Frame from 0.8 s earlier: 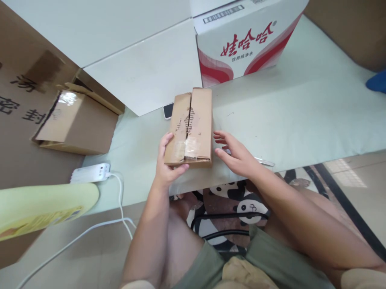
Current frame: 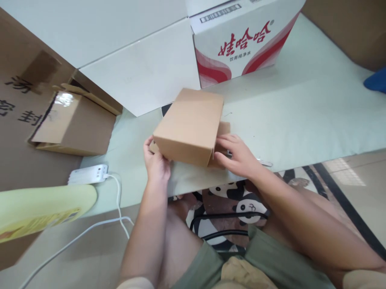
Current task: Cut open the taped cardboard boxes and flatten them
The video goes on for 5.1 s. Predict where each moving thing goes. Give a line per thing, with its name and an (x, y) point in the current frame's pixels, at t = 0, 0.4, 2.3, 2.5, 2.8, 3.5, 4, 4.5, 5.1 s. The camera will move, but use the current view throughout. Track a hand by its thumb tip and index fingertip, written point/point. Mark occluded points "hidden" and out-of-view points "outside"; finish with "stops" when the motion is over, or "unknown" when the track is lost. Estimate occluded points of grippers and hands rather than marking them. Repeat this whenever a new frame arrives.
small brown cardboard box: (190, 127) (193, 123) (196, 137) (192, 150) (188, 147) (186, 133) (194, 132) outside (302, 29)
left hand: (165, 142)/(153, 138) (162, 140)/(169, 141) unknown
right hand: (215, 152)/(210, 146) (214, 154)/(209, 133) (239, 125)/(236, 131) (234, 130)/(230, 135) (239, 125)/(239, 133) (229, 128)/(234, 141) (220, 149)/(226, 153) outside (293, 73)/(298, 69)

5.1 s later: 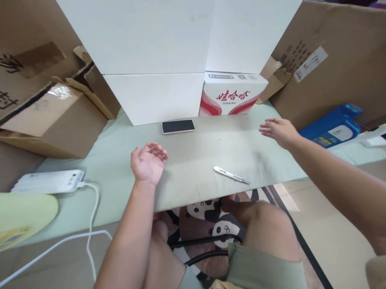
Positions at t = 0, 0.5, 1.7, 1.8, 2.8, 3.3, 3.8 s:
brown cardboard box with clear tape: (59, 122) (59, 122) (144, 134) (176, 154) (161, 166) (186, 150) (183, 154)
left hand: (138, 142)/(152, 147) (137, 157)/(131, 158) (61, 166)/(65, 166) (121, 149)/(121, 143) unknown
right hand: (263, 124)/(265, 122) (181, 143)/(178, 141) (143, 157)/(138, 137) (190, 176)/(187, 174) (205, 181)/(200, 157) (217, 185)/(210, 168) (212, 184)/(200, 176)

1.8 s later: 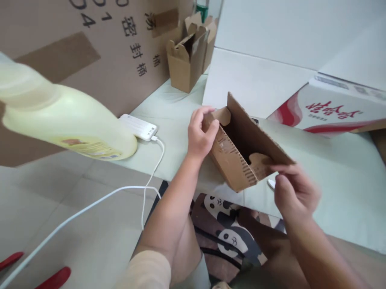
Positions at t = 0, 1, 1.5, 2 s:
brown cardboard box with clear tape: (244, 144) (226, 150) (260, 146) (246, 148)
right hand: (276, 175)/(270, 171) (281, 188)/(271, 159) (290, 198)/(303, 178) (283, 194)/(281, 181)

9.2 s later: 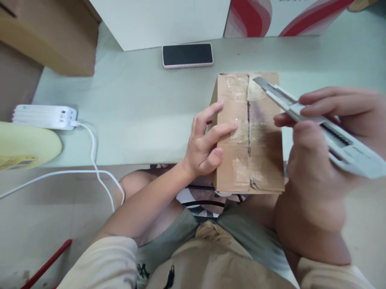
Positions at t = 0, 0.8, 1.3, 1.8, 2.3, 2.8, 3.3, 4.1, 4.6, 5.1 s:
white utility knife: (320, 128) (277, 127) (279, 132) (279, 132) (277, 133) (284, 135) (283, 137) (286, 142) stops
right hand: (303, 125)/(290, 108) (258, 130)/(255, 134) (255, 131)/(256, 136) (253, 135)/(259, 138) (252, 134)/(256, 138) (258, 134)/(259, 139) (255, 134)/(261, 140) (258, 137)/(263, 142) stops

